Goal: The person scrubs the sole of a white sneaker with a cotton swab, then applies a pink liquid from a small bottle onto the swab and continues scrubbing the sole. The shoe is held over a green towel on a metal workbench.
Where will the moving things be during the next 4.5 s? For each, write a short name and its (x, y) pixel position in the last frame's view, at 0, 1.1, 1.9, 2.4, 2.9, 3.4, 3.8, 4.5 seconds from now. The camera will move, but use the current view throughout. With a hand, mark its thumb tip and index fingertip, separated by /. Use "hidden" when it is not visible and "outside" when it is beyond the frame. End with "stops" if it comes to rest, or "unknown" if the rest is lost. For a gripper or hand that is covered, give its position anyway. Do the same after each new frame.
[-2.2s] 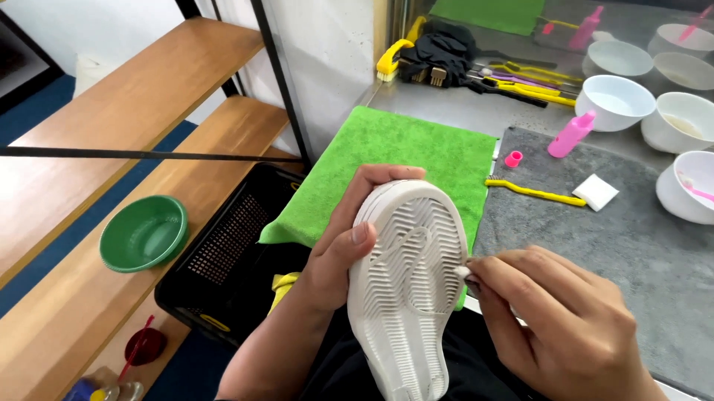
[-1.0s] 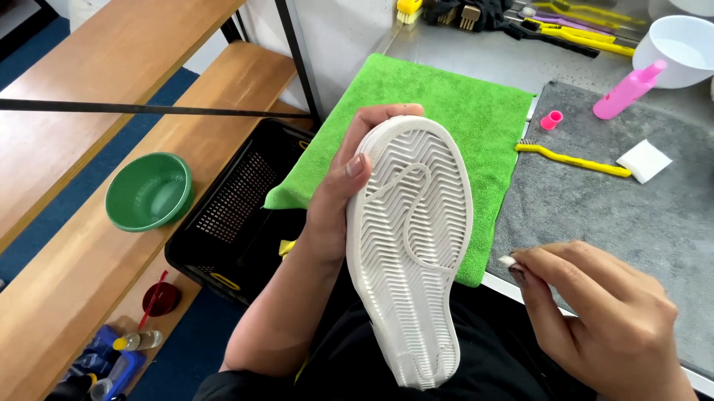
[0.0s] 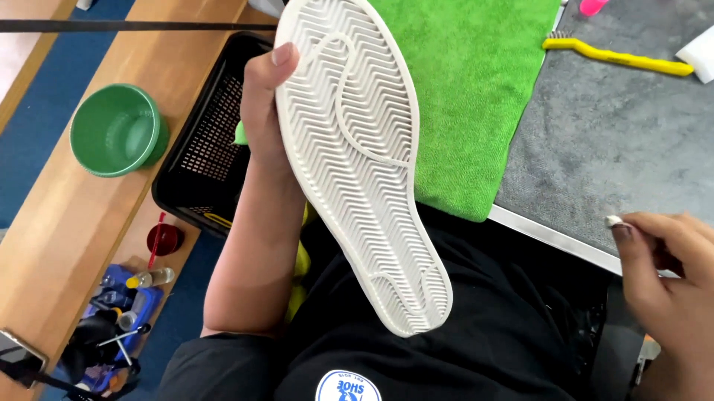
white sneaker with black stripes: (359, 162) (373, 85) (371, 92) stops
cotton swab with white wad tip: (615, 222) (609, 211) (674, 195) (654, 203) (617, 225) (604, 222) (591, 214) (597, 225)
left hand: (288, 52)/(345, 36) outside unknown
right hand: (624, 224)/(615, 225) (621, 216)/(613, 218) (682, 203)/(671, 191) (662, 220)/(657, 197) (619, 235)/(638, 203) (605, 228)/(612, 229) (624, 236)/(624, 230) (595, 239)/(601, 248)

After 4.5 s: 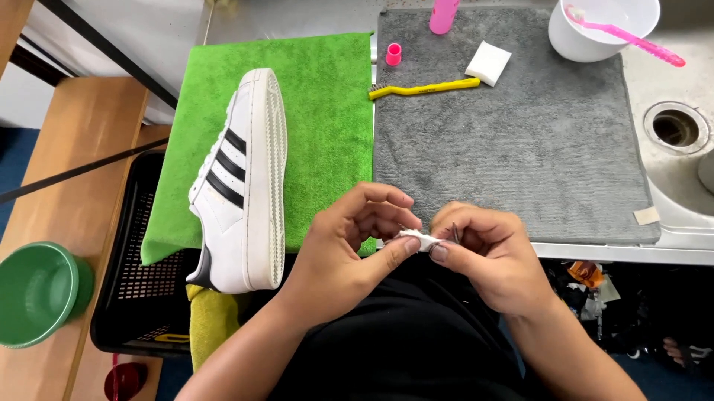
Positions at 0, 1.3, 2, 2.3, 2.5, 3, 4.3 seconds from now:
cotton swab with white wad tip: (422, 239) (444, 210) (505, 58) (524, 22) (513, 26) (514, 44) (511, 55)
small pink bottle: (443, 14) (443, 14) (443, 14) (443, 14) (443, 14) (465, 32) (482, 47)
left hand: (420, 245)/(409, 209) (432, 199)/(447, 196) (501, 60)/(515, 50) (491, 24)/outside (448, 14)/outside (461, 49)/(466, 22) (468, 34)/(466, 32)
right hand: (430, 249)/(440, 253) (449, 215)/(442, 210) (516, 60)/(506, 60) (528, 11)/(518, 28) (516, 24)/(508, 38) (517, 36)/(506, 49) (514, 53)/(505, 58)

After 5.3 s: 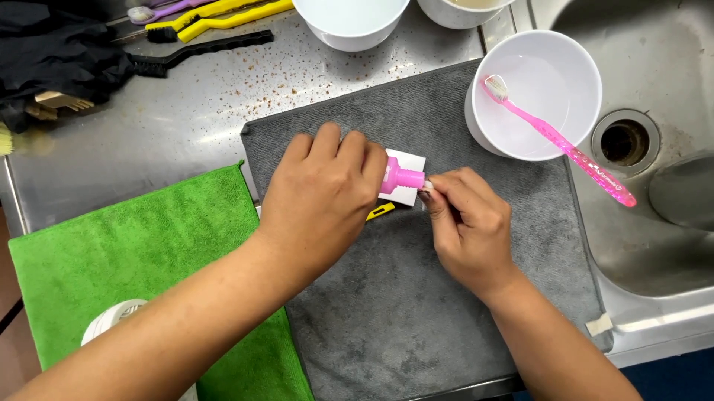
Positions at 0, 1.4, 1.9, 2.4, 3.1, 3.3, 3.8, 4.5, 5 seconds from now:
white sneaker with black stripes: (128, 329) outside outside outside outside outside outside outside outside
cotton swab with white wad tip: (427, 187) (289, 287) (158, 298) (124, 301) (132, 308) (126, 302) (129, 302) (141, 295) (144, 292)
small pink bottle: (389, 176) (330, 127) stops
left hand: (361, 168)/(361, 165) (137, 349)/(148, 287) (47, 365)/(122, 289) (50, 356)/(128, 290) (73, 348)/(129, 289) (95, 348)/(132, 292) (104, 345)/(132, 291) (105, 347)/(135, 292) (110, 344)/(137, 292)
right hand: (430, 186)/(423, 192) (294, 290)/(286, 282) (160, 299)/(164, 293) (130, 298)/(128, 293) (137, 309)/(143, 304) (143, 304)/(136, 303) (147, 306)/(144, 303) (148, 299)/(157, 301) (146, 293)/(160, 292)

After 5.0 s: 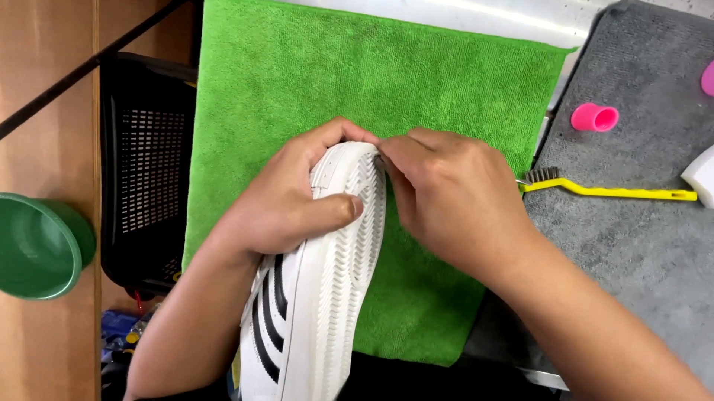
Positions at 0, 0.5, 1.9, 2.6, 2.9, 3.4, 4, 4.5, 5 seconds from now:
white sneaker with black stripes: (315, 276) (310, 280) (304, 279) (298, 285) (297, 284) (306, 281) (309, 279) (298, 285) (296, 290)
cotton swab with white wad tip: (380, 158) (388, 166) (386, 166) (382, 162) (381, 162) (375, 169) (367, 166) (356, 183) (366, 175)
left hand: (353, 206)/(379, 155) (351, 206)/(380, 156) (349, 204)/(375, 156) (349, 206)/(373, 156) (350, 208)/(375, 160) (348, 212)/(377, 158) (353, 210)/(373, 159) (335, 161)/(375, 163) (334, 162)/(374, 169)
right hand: (387, 161)/(397, 167) (399, 161)/(399, 170) (396, 169)/(408, 177) (400, 163)/(403, 176) (401, 158)/(397, 175) (394, 170)/(398, 189) (383, 173)/(385, 175) (379, 185)/(369, 178) (386, 179)/(384, 175)

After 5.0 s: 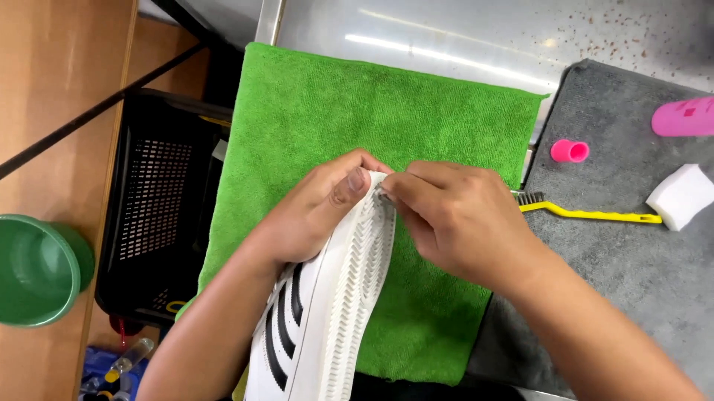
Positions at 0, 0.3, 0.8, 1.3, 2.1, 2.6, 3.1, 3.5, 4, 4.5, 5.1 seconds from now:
cotton swab with white wad tip: (382, 193) (378, 205) (385, 193) (375, 206) (376, 215) (370, 214) (377, 218) (400, 205) (389, 212) stops
left hand: (363, 175)/(388, 188) (369, 178)/(389, 186) (373, 178)/(385, 189) (376, 177)/(382, 191) (385, 183)/(390, 187) (381, 177)/(386, 187) (379, 180)/(386, 187) (385, 184)/(390, 185) (389, 188)/(389, 184) (395, 192)/(393, 184) (393, 186)/(391, 187)
right hand: (399, 197)/(397, 192) (399, 205)/(388, 201) (398, 193)/(403, 197) (388, 204)/(380, 199) (389, 209)/(399, 224) (386, 210)/(386, 217) (391, 216)/(392, 222) (408, 207)/(404, 200) (403, 207)/(391, 197) (403, 212)/(411, 216) (397, 215)/(406, 214)

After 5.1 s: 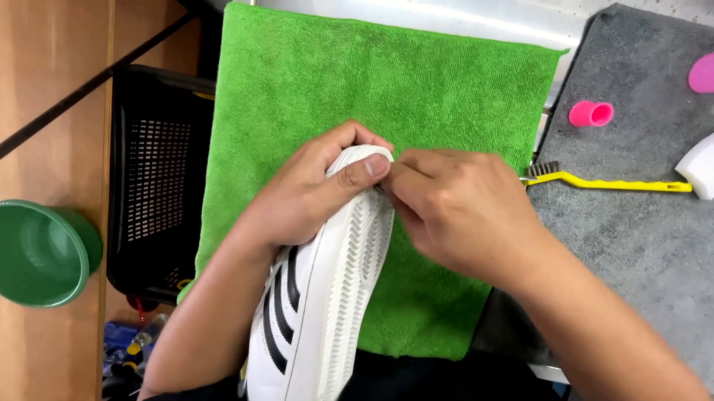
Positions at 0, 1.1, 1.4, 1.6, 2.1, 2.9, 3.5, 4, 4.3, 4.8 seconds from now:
white sneaker with black stripes: (319, 278) (317, 280) (318, 268) (321, 258) (327, 248) (323, 255) (324, 255) (320, 253) stops
cotton swab with white wad tip: (379, 187) (372, 189) (434, 156) (412, 162) (391, 169) (390, 173) (402, 172) (382, 168) (386, 169) (393, 187)
left hand: (384, 156)/(385, 157) (383, 154)/(386, 159) (363, 164)/(382, 151) (359, 161)/(380, 150) (362, 159)/(382, 149) (370, 160)/(383, 150) stops
right hand: (392, 188)/(403, 186) (396, 193)/(401, 194) (436, 155)/(435, 155) (407, 167)/(418, 158) (401, 173)/(399, 166) (413, 180)/(401, 172) (413, 172)/(406, 170) (407, 181)/(392, 168) (411, 178)/(397, 170) (416, 194)/(415, 190)

